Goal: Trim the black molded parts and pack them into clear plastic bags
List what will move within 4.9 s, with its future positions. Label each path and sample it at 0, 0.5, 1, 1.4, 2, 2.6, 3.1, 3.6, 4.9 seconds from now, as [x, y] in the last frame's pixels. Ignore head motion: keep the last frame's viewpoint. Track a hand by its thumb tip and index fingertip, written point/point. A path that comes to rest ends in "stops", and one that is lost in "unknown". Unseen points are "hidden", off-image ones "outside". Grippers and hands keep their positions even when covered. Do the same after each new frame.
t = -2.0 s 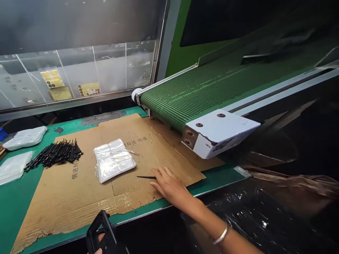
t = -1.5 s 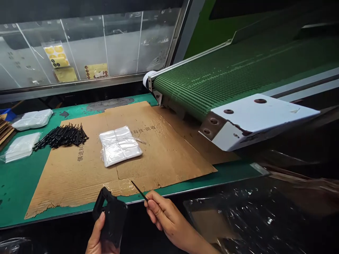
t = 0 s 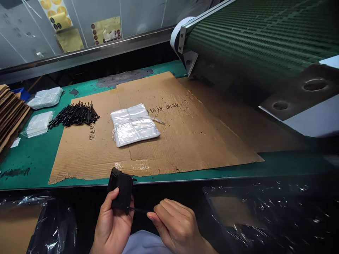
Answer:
black molded plastic part: [121, 190] [120, 190] [120, 189] [121, 192] [133, 206] [133, 216] [134, 209] [138, 220] [141, 233]
thin black trimming stick: [143, 211] [144, 200] [143, 215] [140, 217] [155, 204] [149, 223] [151, 222] [150, 197] hidden
left hand: [120, 189]/[117, 185] [115, 187]/[117, 181] [117, 187]/[117, 181] [120, 192]/[119, 187] [132, 211]/[131, 193] [138, 201]/[137, 187] [135, 195]/[133, 181] [136, 206]/[134, 187] [139, 218]/[140, 202]
right hand: [151, 211]/[160, 226] [149, 196]/[158, 222] [148, 211]/[162, 232] [149, 217]/[156, 230] [164, 203]/[172, 217] [153, 222]/[167, 229] [159, 224]/[166, 235] [159, 199]/[168, 217] [177, 244]/[174, 251]

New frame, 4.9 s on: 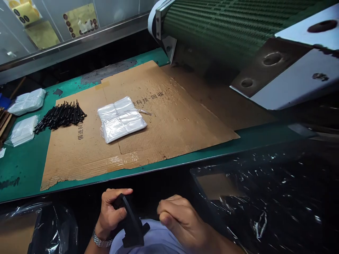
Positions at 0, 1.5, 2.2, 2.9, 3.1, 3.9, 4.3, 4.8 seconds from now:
black molded plastic part: [132, 222] [125, 210] [128, 208] [123, 220] [124, 222] [126, 217] [125, 218] [132, 221]
thin black trimming stick: hidden [140, 235] [136, 202] [141, 197] [140, 198] [135, 197] [143, 184] [130, 186]
left hand: [130, 208]/[130, 193] [122, 191]/[122, 177] [119, 193]/[114, 174] [120, 200]/[129, 182] [122, 201]/[131, 184] [121, 197]/[124, 183] [121, 197]/[124, 183] [127, 203]/[123, 186]
right hand: [160, 226]/[161, 232] [145, 226]/[161, 232] [142, 201]/[151, 217] [149, 196]/[159, 210] [147, 197]/[158, 209] [143, 197]/[149, 213] [149, 186]/[154, 204] [132, 192]/[127, 187]

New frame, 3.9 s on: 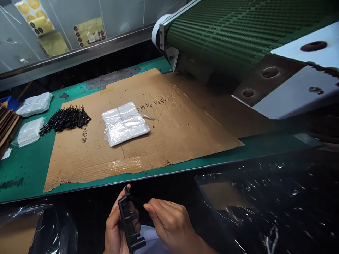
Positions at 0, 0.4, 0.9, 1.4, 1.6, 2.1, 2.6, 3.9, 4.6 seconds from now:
black molded plastic part: [130, 222] [128, 224] [135, 226] [132, 228] [133, 230] [129, 229] [132, 235] [131, 238] [125, 236]
thin black trimming stick: [139, 202] [147, 189] [134, 190] [143, 184] [140, 188] [146, 195] [137, 197] [137, 207] [149, 185]
left hand: [125, 201]/[127, 187] [125, 202]/[128, 187] [131, 208]/[126, 191] [130, 211]/[133, 197] [130, 209]/[131, 198] [129, 213]/[128, 199] [131, 218]/[131, 202] [127, 218]/[132, 205] [123, 213]/[130, 207]
right hand: [147, 202]/[153, 219] [153, 191]/[158, 210] [136, 197]/[131, 191] [141, 190]/[135, 192] [139, 191]/[136, 196] [154, 198]/[150, 205] [145, 199]/[142, 205] [150, 204]/[143, 210] [148, 188]/[146, 196]

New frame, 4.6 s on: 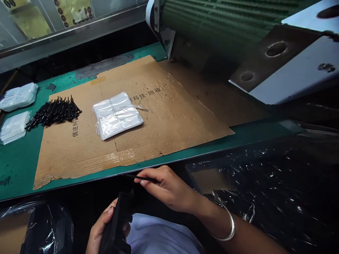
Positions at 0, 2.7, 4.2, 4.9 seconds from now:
black molded plastic part: [117, 227] [128, 145] stops
thin black trimming stick: [140, 178] [169, 113] stops
clear plastic bag: hidden [116, 114] [119, 173] [130, 174]
left hand: [115, 205]/[123, 198] [112, 150]/[110, 142] [97, 163]/[99, 154] [108, 175]/[106, 171]
right hand: [140, 180]/[138, 188] [106, 109]/[109, 113] [133, 182]/[142, 180] [142, 155]/[156, 162]

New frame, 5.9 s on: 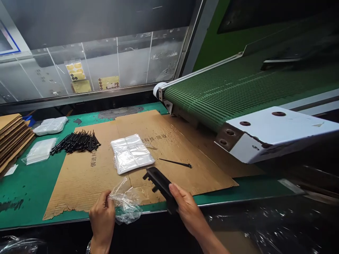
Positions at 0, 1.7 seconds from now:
black molded plastic part: [162, 188] [145, 203]
clear plastic bag: [126, 201] [157, 209]
left hand: [107, 196]/[111, 192] [132, 216]/[120, 193]
right hand: [167, 186]/[163, 197] [152, 198]/[151, 198]

